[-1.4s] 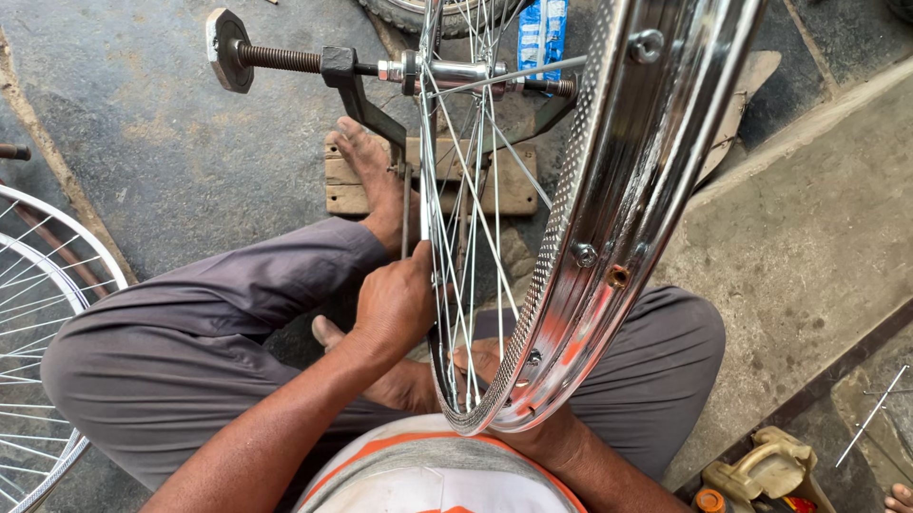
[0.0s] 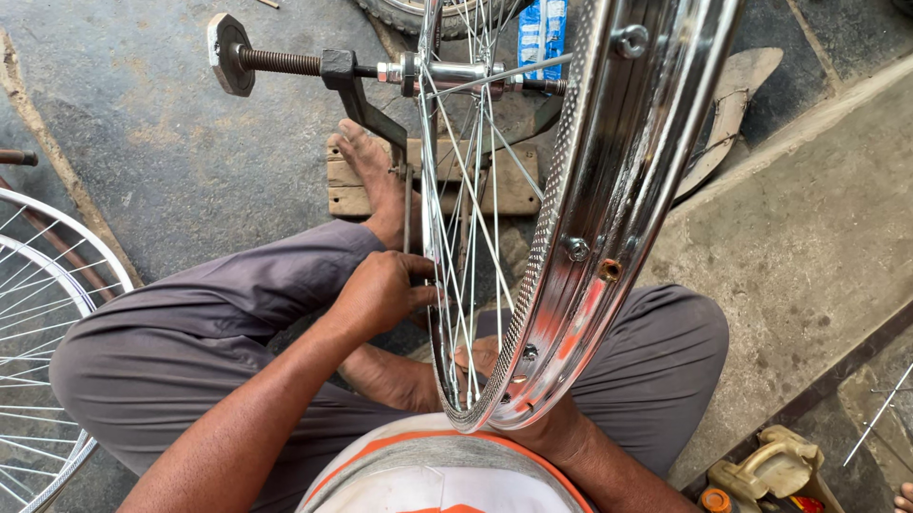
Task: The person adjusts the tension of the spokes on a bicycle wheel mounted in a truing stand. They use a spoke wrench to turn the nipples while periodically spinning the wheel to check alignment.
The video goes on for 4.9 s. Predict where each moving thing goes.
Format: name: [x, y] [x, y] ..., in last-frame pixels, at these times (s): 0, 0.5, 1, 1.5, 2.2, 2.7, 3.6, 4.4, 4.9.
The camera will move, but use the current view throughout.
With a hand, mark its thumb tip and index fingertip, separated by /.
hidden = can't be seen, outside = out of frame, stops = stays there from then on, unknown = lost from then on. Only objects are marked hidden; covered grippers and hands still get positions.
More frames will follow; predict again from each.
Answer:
chrome spoked bicycle wheel: [542, 200] [541, 198] [531, 182] [523, 170] [508, 137] [514, 150] [529, 186] [534, 191] [536, 190]
left hand: [443, 297]/[433, 269] [440, 300]/[434, 276] [425, 343]/[425, 317] [433, 339]/[431, 320] [427, 145]/[435, 50] [409, 203]/[450, 132] [403, 280]/[407, 276] [408, 289]/[407, 292] [407, 287]/[402, 274]
right hand: [454, 399]/[454, 364] [474, 347]/[470, 319] [439, 294]/[439, 272] [517, 153]/[521, 149] [512, 82]/[517, 83] [504, 63]/[515, 77] [462, 290]/[464, 281] [461, 298]/[461, 295] [466, 292]/[463, 292]

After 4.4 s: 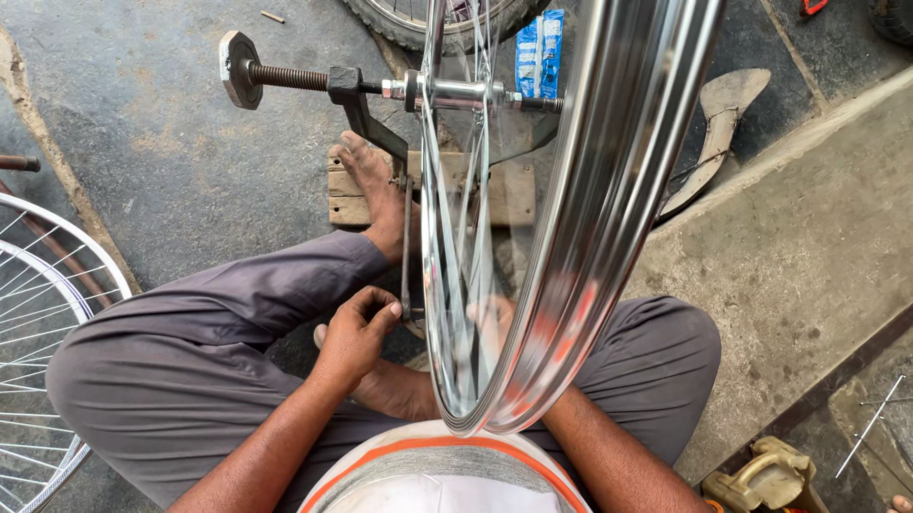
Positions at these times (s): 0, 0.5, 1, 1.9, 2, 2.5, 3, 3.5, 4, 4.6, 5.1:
left hand: [406, 298]/[405, 301] [405, 296]/[400, 283] [402, 292]/[394, 287] [412, 353]/[411, 329] [423, 372]/[422, 346] [430, 383]/[431, 358] [431, 383]/[431, 356] [429, 384]/[431, 358] [432, 385]/[432, 359] [432, 387]/[433, 356] [436, 393]/[436, 362]
right hand: [458, 308]/[458, 304] [464, 301]/[460, 301] [462, 293]/[459, 303] [460, 304]/[456, 305] [461, 304]/[455, 304] [469, 303]/[461, 312] [474, 303]/[467, 314] [463, 303]/[462, 310] [471, 299]/[470, 307] [467, 300]/[463, 315] [478, 276]/[474, 266]

